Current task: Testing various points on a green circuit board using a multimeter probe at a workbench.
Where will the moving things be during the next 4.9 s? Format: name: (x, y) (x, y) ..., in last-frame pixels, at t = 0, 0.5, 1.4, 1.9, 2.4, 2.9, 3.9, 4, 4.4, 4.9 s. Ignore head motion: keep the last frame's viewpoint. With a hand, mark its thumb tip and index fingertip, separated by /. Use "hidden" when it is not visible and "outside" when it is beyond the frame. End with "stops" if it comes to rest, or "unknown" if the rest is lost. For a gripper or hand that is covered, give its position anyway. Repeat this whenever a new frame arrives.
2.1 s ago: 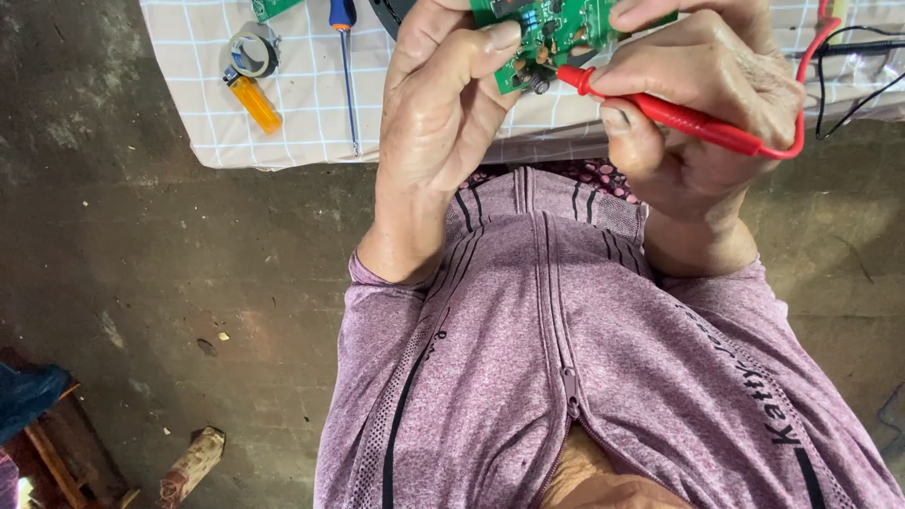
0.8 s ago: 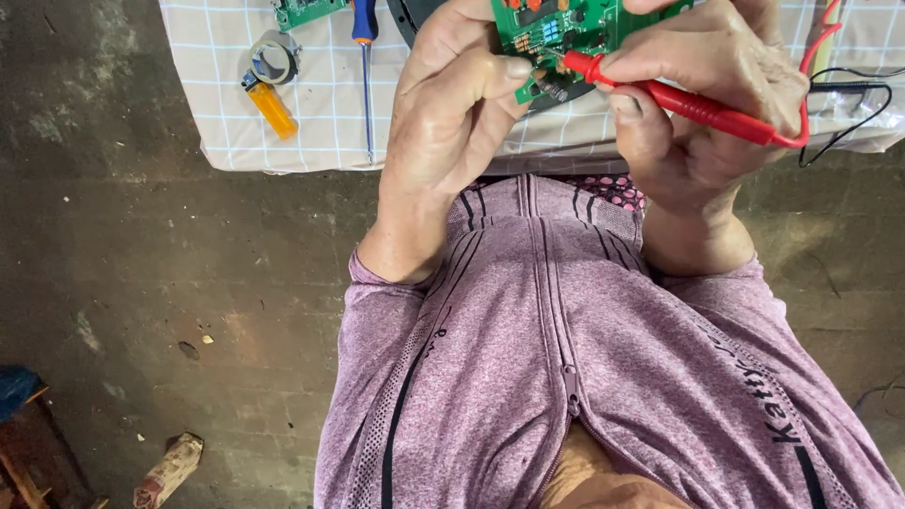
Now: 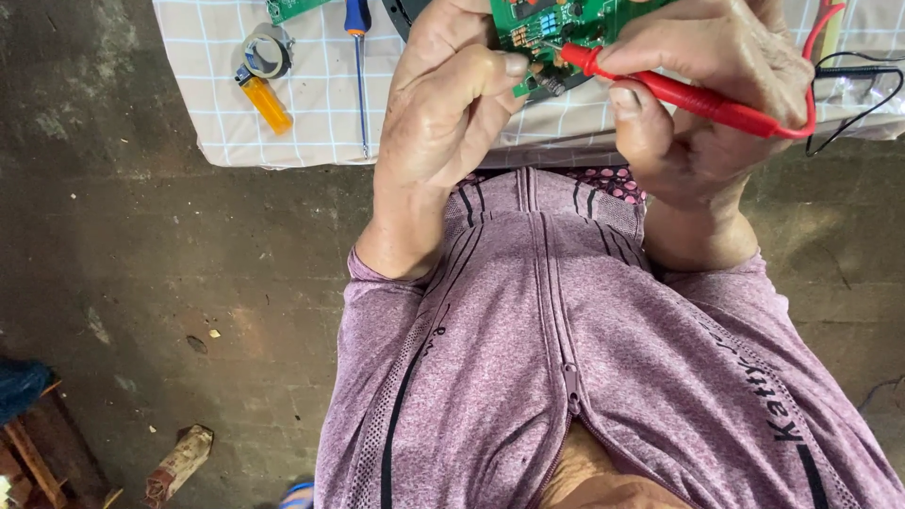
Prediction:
green circuit board with resistors and capacitors: (566, 23) (575, 31) (575, 34) (572, 34) (570, 36) (572, 39) (574, 42) stops
red multimeter probe: (669, 92) (678, 100) (677, 101) (665, 105) (682, 93) (682, 86) (700, 83) (698, 86) (686, 94) (680, 95)
left hand: (520, 63)/(526, 12) (531, 73)/(551, 25) (532, 76)/(553, 26) (531, 76)/(553, 25) (528, 78)/(545, 29) (530, 80)/(551, 35) (531, 83)/(552, 35) stops
right hand: (628, 71)/(609, 64) (634, 77)/(614, 75) (635, 83)/(613, 77) (622, 83)/(604, 84) (635, 78)/(615, 73) (621, 74)/(617, 57) (646, 65)/(653, 53) (642, 65)/(648, 58) (627, 65)/(631, 69) (623, 68)/(629, 67)

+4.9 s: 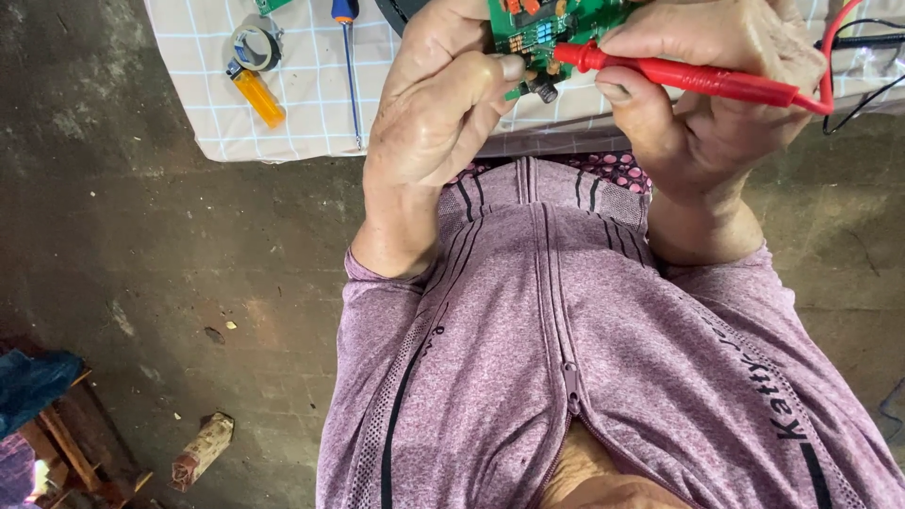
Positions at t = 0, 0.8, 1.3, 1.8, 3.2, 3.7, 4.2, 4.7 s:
red multimeter probe: (673, 73) (661, 75) (682, 83) (667, 83) (685, 85) (677, 85) (682, 82) (687, 88)
left hand: (520, 65)/(540, 13) (515, 66)/(527, 30) (516, 61)/(534, 12) (518, 61)/(528, 28) (511, 63)/(525, 30) (517, 67)/(535, 33) (520, 70)/(540, 29) (518, 67)/(531, 33)
right hand: (610, 46)/(618, 45) (599, 54)/(597, 50) (627, 68)/(614, 58) (623, 74)/(606, 55) (628, 65)/(620, 54) (622, 71)/(610, 55) (622, 68)/(613, 56) (631, 66)/(618, 62)

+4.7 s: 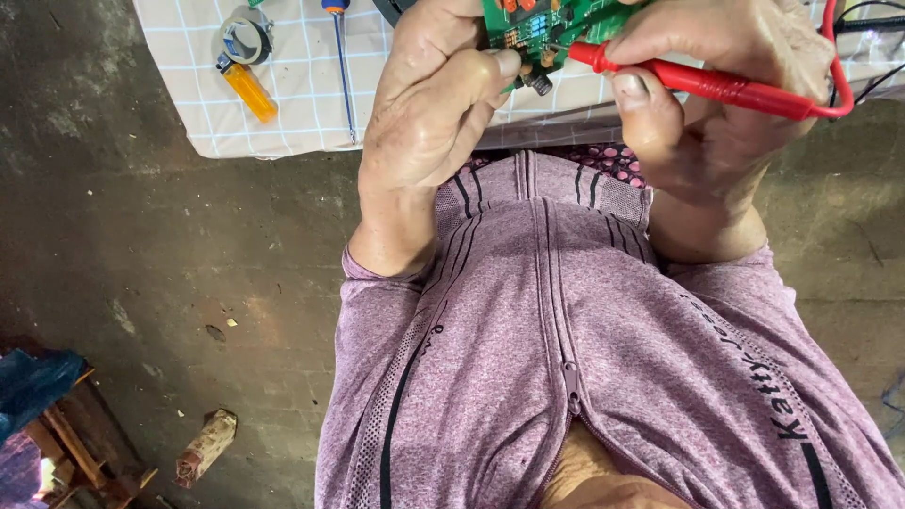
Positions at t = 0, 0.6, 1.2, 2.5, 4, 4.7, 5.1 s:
green circuit board with resistors and capacitors: (557, 21) (557, 23) (557, 24) (541, 27) (550, 13) (493, 56) (498, 41)
red multimeter probe: (689, 79) (689, 93) (679, 92) (661, 95) (667, 87) (564, 86) (553, 44)
left hand: (514, 60)/(527, 24) (508, 57)/(520, 11) (514, 61)/(528, 15) (498, 44)/outside (514, 41)/outside (478, 89)/(481, 34) (482, 81)/(492, 25)
right hand: (630, 57)/(617, 53) (641, 67)/(615, 62) (631, 69)/(602, 64) (614, 73)/(588, 58) (621, 55)/(607, 55) (529, 70)/(526, 61) (527, 34)/(518, 26)

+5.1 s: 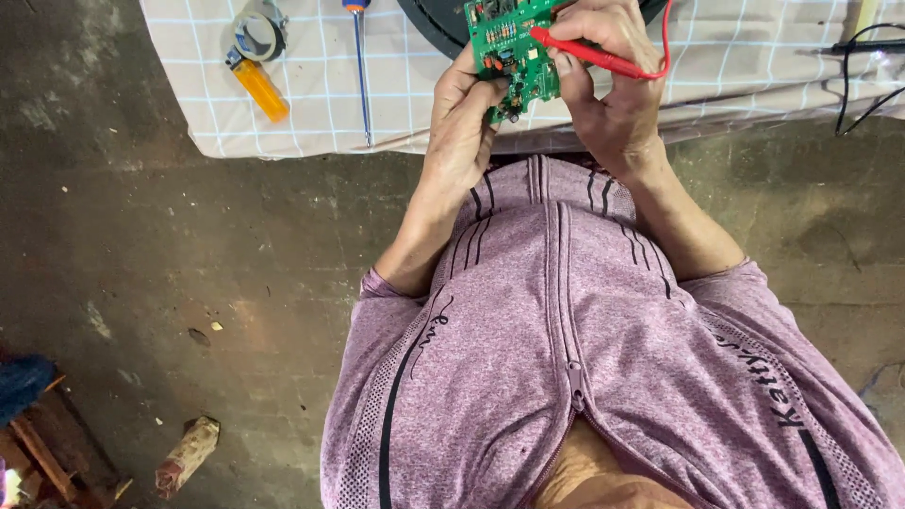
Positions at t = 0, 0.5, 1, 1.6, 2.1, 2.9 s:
green circuit board with resistors and capacitors: (519, 48) (530, 25) (529, 19) (521, 5) stops
red multimeter probe: (587, 54) (597, 32) (598, 29) outside stops
left hand: (500, 87)/(515, 32) (513, 65)/(525, 1) (522, 49)/outside (510, 27)/outside (516, 33)/outside (514, 34)/outside
right hand: (560, 43)/(553, 35) (570, 19)/(566, 10) (571, 18)/(566, 8) outside outside outside

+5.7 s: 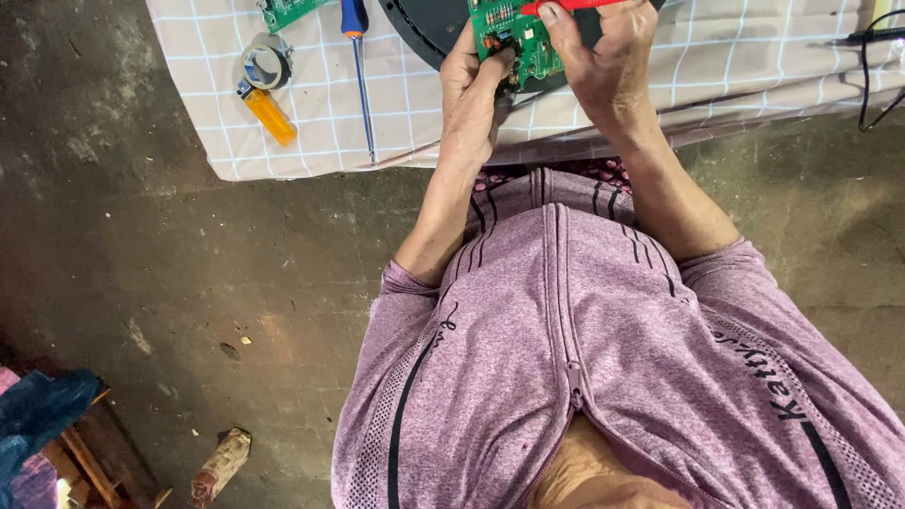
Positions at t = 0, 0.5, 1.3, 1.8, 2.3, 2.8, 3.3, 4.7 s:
green circuit board with resistors and capacitors: (522, 31) (528, 36) (531, 51) (533, 55) (532, 59) (536, 59) (542, 58) (534, 65)
red multimeter probe: (571, 3) (581, 10) (599, 22) (605, 28) (602, 32) (613, 22) (611, 28) (594, 61)
left hand: (511, 48)/(509, 9) (512, 53)/(510, 4) (516, 52)/(517, 16) (517, 56)/(522, 22) (516, 57)/(521, 29) (504, 58)/(503, 19) (526, 66)/(528, 18) (527, 70)/(532, 33)
right hand: (545, 0)/(555, 3) outside/(586, 3) (568, 15)/(580, 13) (576, 20)/(584, 10) (571, 27)/(576, 18) (585, 17)/(601, 24) (581, 20)/(600, 13) (570, 45)/(562, 33)

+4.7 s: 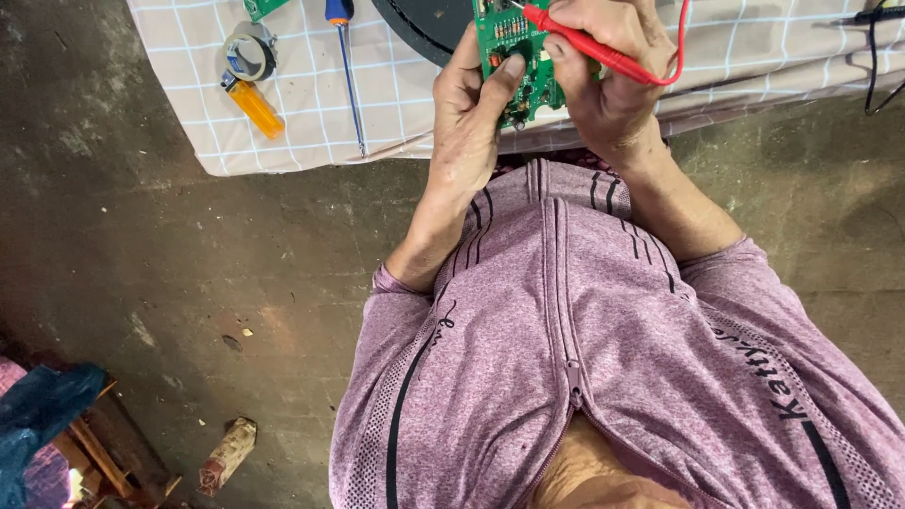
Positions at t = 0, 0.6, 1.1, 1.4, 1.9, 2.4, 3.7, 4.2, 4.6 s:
green circuit board with resistors and capacitors: (526, 51) (513, 42) (513, 39) (512, 40) (523, 55) (509, 57) (512, 70) stops
red multimeter probe: (588, 47) (561, 59) (563, 64) (563, 64) (625, 16) (616, 14) (600, 16) stops
left hand: (519, 57)/(523, 18) (513, 56)/(513, 9) (517, 55)/(511, 9) (513, 57)/(506, 5) (506, 61)/(500, 17) (489, 57)/(477, 15) (488, 58)/(500, 46) (490, 57)/(502, 42) (492, 57)/(504, 39)
right hand: (562, 30)/(555, 17) (545, 39)/(541, 22) (546, 43)/(539, 23) (544, 44)/(539, 23) (589, 15)/(597, 17) (579, 15)/outside (565, 16)/(549, 12) (567, 8)/(556, 7) (572, 5)/(557, 5)

